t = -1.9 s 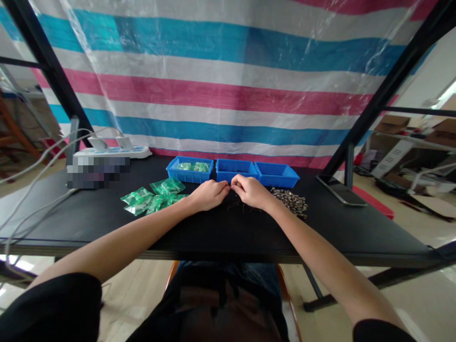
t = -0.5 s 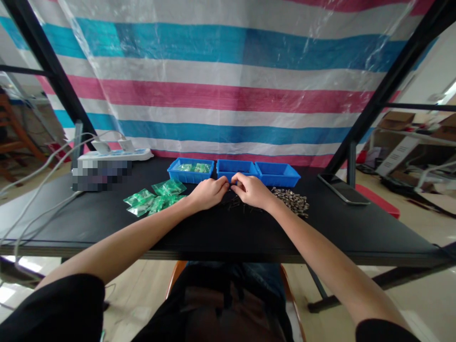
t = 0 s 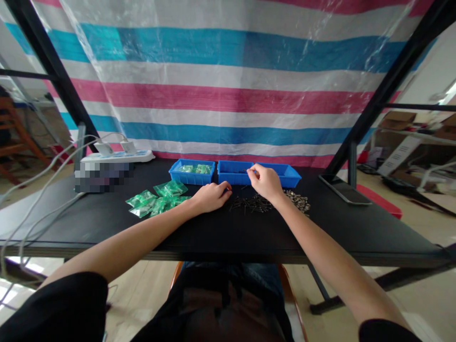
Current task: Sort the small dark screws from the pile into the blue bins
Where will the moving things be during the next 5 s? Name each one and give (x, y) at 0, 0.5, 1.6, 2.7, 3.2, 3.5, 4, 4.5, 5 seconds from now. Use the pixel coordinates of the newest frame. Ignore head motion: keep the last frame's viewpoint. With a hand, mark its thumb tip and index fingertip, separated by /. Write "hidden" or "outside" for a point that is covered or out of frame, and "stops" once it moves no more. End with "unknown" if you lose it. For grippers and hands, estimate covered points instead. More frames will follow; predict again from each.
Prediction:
left hand: (231, 192)/(230, 189) (228, 175)/(227, 174) (220, 166)/(223, 165) (231, 194)/(234, 187) (227, 193)/(235, 179) (227, 195)/(236, 178) (228, 197)/(238, 181) (230, 195)/(239, 181) (228, 193)/(231, 191)
right hand: (249, 170)/(249, 176) (233, 185)/(231, 179) (230, 188)/(234, 189) (237, 188)/(233, 187) (232, 189)/(227, 186) (231, 190)/(226, 190) (232, 192)/(226, 192) (234, 190)/(229, 189) (233, 188)/(231, 189)

